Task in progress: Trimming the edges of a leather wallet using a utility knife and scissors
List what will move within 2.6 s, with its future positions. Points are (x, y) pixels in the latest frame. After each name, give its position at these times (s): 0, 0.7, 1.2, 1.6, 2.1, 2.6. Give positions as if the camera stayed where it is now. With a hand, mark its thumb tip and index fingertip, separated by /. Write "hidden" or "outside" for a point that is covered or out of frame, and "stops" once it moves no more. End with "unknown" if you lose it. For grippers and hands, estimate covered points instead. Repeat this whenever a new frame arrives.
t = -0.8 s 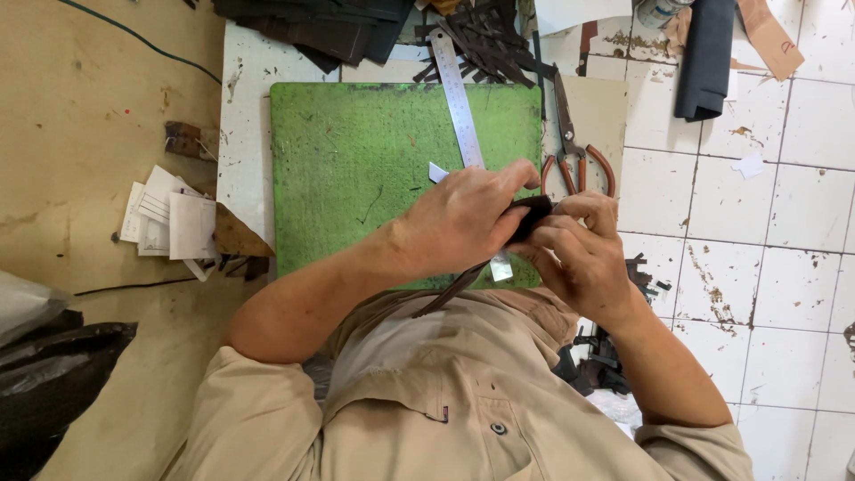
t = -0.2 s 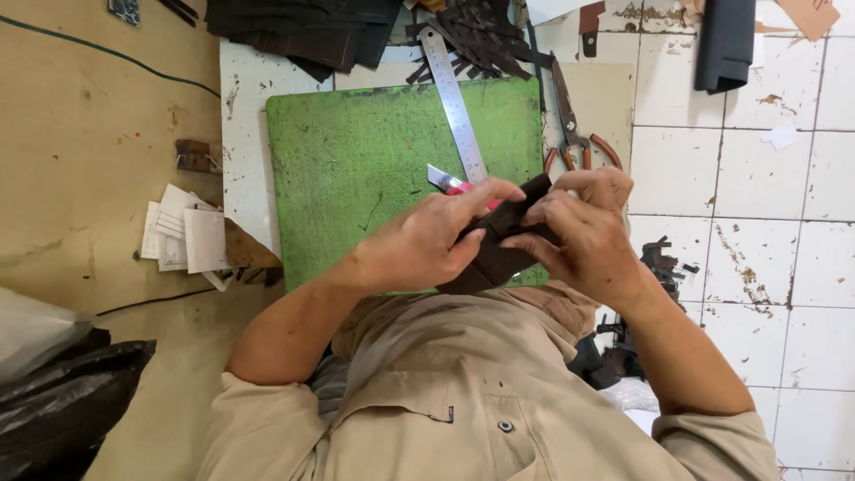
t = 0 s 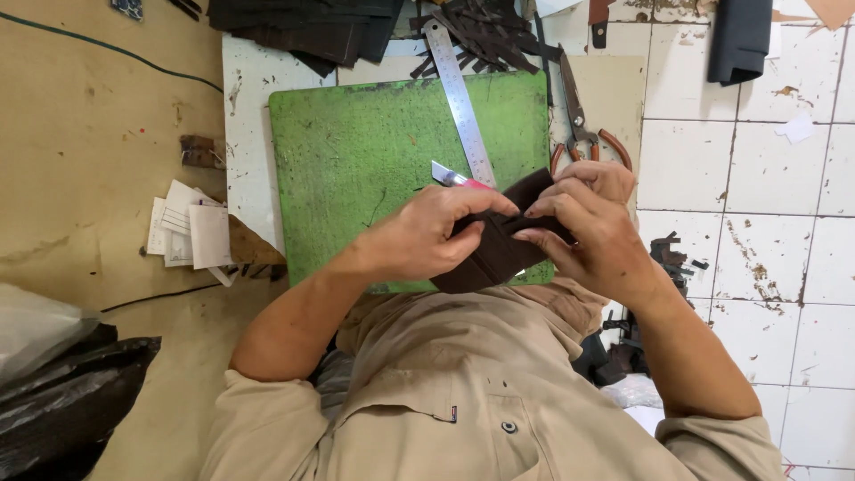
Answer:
dark brown leather wallet: (497, 243) (510, 234) (506, 243) (504, 246) (508, 238) (524, 234)
left hand: (485, 226)/(519, 214) (512, 236)/(510, 232) (503, 249)/(507, 219) (507, 252)/(508, 225) (504, 248)/(510, 230) (499, 248)/(509, 253)
right hand: (519, 228)/(531, 214) (527, 229)/(524, 221) (520, 238)/(519, 226) (513, 246)/(514, 238) (521, 241)/(530, 238) (542, 255)/(530, 255)

